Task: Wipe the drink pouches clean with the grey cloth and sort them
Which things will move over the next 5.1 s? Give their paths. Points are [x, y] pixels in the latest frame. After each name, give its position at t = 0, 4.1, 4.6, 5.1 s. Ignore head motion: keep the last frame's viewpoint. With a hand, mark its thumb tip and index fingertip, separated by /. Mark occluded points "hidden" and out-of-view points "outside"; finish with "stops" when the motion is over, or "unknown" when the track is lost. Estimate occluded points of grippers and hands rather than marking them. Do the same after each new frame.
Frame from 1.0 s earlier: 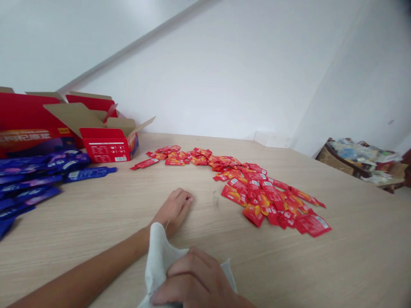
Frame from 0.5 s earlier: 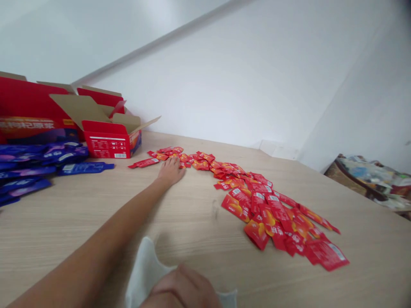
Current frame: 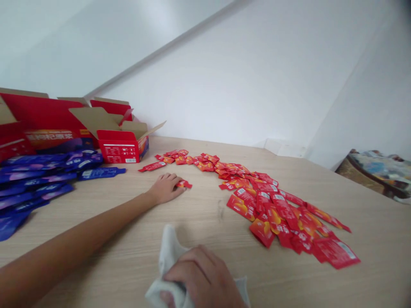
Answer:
grey cloth: [172, 269] [136, 276] [111, 307] [186, 229]
red drink pouch: [182, 184] hidden hidden [99, 303]
right hand: [165, 299]/[168, 284] outside/[119, 301] outside [186, 227]/[190, 222]

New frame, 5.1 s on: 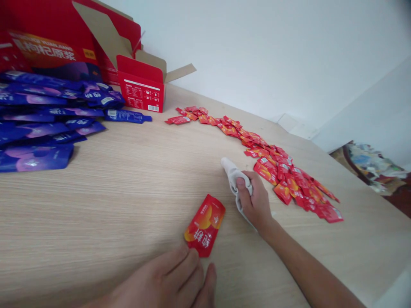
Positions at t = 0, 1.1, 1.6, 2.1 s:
grey cloth: [236, 182] [239, 181] [238, 182] [212, 184]
red drink pouch: [205, 225] [211, 208] [207, 206] [205, 205]
left hand: [203, 299]/[212, 278] [197, 227]/[205, 203] unknown
right hand: [239, 181]/[237, 177] [241, 175]/[236, 173] [238, 179]/[235, 176] [206, 203]/[204, 193]

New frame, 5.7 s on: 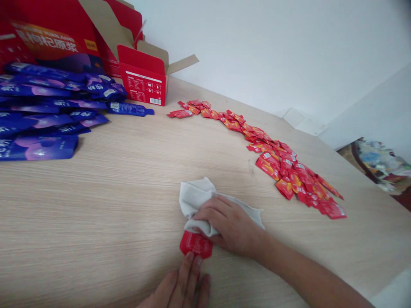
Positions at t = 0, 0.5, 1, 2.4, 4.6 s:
grey cloth: [200, 204] [192, 225] [232, 176] [276, 227] [279, 187]
red drink pouch: hidden hidden [212, 222] [329, 191] [410, 162]
right hand: [197, 233]/[193, 225] [199, 251]/[191, 247] [233, 177]/[231, 173] [279, 286]/[283, 270] [290, 207]/[272, 194]

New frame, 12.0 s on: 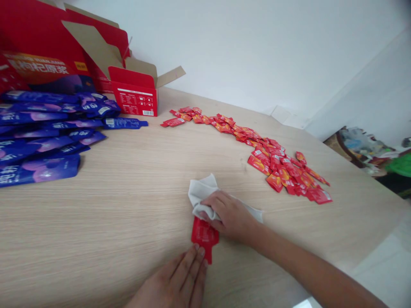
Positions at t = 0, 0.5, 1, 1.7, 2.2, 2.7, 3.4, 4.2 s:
grey cloth: [205, 195] [202, 215] [233, 178] [233, 175] [236, 195] [240, 183] [223, 185] [222, 186]
red drink pouch: [205, 231] [209, 240] [208, 220] [203, 196] [274, 163] [288, 167] stops
left hand: [197, 292]/[207, 270] [196, 290]/[206, 269] [212, 274]/[216, 257] [218, 208]/[208, 213] [299, 167]/[288, 172] [304, 163]/[296, 163] [225, 146]/[221, 140] [228, 131]/[225, 125]
right hand: [205, 213]/[201, 207] [204, 237]/[198, 230] [233, 177]/[229, 174] [229, 179]/[226, 177] [223, 182]/[224, 173] [221, 182]/[221, 173] [218, 203]/[216, 195] [211, 210]/[212, 196]

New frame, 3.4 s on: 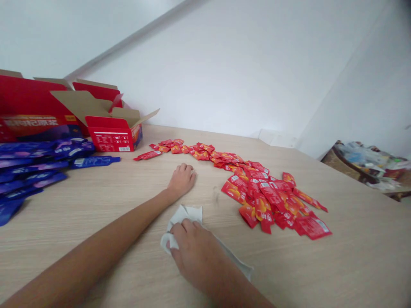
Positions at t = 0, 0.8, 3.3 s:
grey cloth: [183, 224] [187, 225] [123, 271]
left hand: [198, 176]/[195, 169] [208, 158]/[205, 153] unknown
right hand: [172, 250]/[172, 238] [165, 262]/[172, 240] outside/[103, 305]

